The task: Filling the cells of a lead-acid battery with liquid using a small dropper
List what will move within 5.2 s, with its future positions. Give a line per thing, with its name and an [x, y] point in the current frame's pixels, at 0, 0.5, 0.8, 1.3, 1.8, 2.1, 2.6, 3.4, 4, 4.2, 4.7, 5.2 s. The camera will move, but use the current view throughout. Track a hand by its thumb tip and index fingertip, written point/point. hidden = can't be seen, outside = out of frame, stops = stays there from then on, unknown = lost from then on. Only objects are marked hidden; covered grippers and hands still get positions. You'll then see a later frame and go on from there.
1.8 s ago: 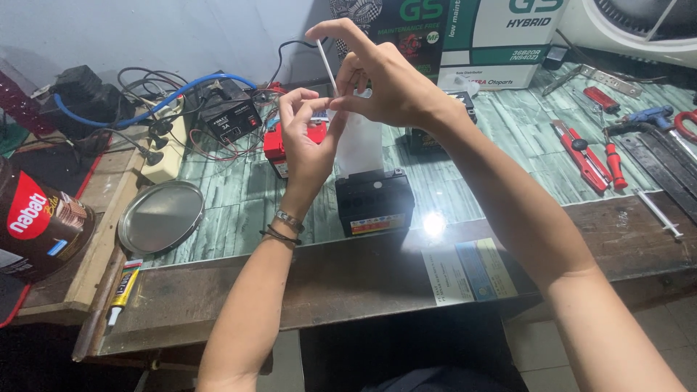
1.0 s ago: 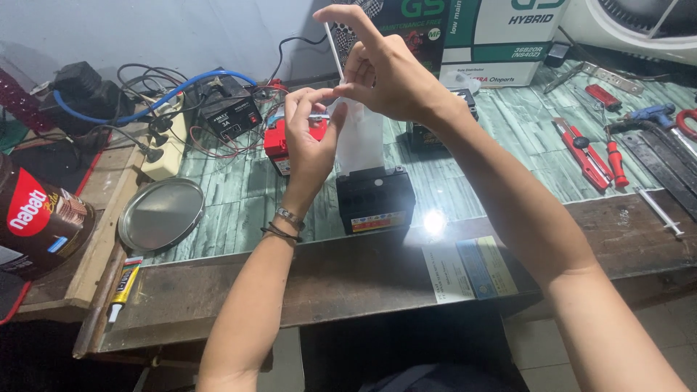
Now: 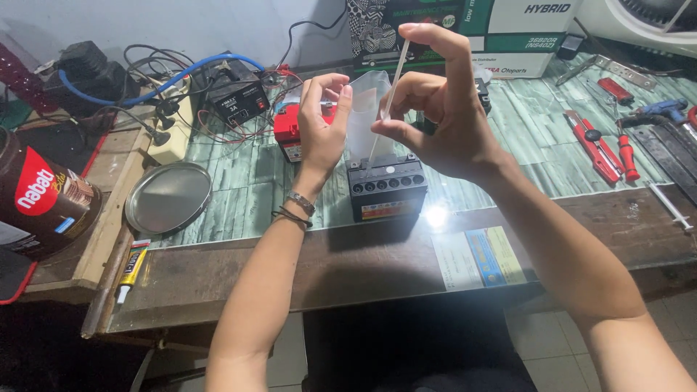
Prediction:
small clear syringe dropper with white plunger: [387, 111] [375, 121] [365, 129] [362, 143] [358, 148] [357, 150] [357, 151] [360, 153] [394, 40] [370, 57] [362, 78] [360, 86]
left hand: [346, 89]/[347, 84] [345, 89]/[347, 83] [345, 88]/[347, 83] [347, 86]/[349, 79] [346, 88]/[351, 84] [346, 89]/[351, 85] [346, 88]/[352, 85] [347, 88]/[351, 85] [336, 85]/[344, 82] [333, 83]/[343, 81] [359, 93]/[348, 83] [372, 100]/[361, 90]
right hand: [369, 134]/[408, 40] [361, 141]/[391, 57] [354, 154]/[375, 74] [360, 158]/[366, 88] [352, 163]/[360, 111] [352, 163]/[358, 120] [351, 167]/[356, 132] [350, 162]/[362, 146] [388, 21]/[406, 32] [365, 56]/[381, 34] [364, 80]/[367, 83] [357, 93]/[370, 89]

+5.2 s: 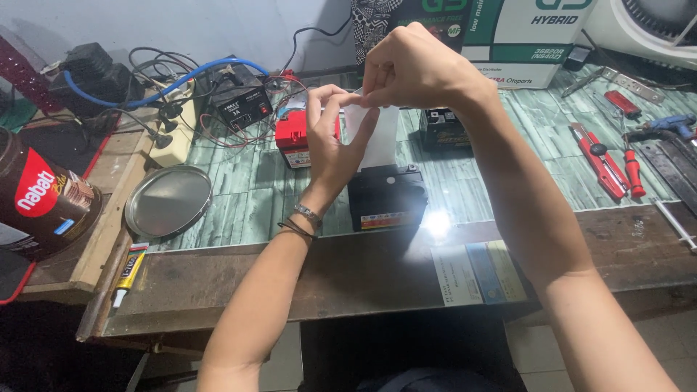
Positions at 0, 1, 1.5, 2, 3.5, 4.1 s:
left hand: [375, 111]/[364, 100] [378, 116]/[367, 114] stops
right hand: [360, 103]/[374, 98] [350, 110]/[368, 101] [353, 108]/[368, 100] [354, 105]/[367, 98] [363, 96]/[364, 87] [365, 80]/[370, 78]

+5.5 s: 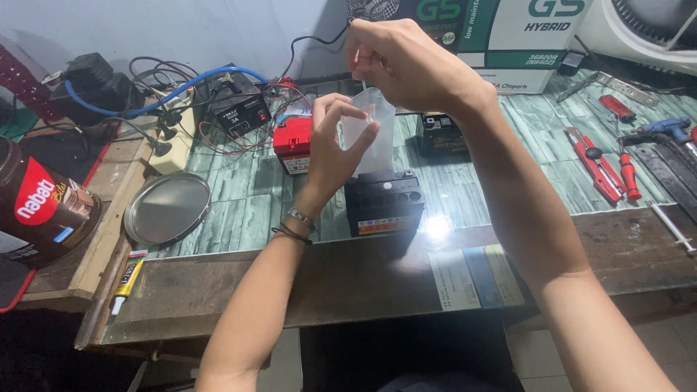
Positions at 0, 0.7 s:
right hand: [362, 62]/[360, 69] [345, 79]/[345, 31]

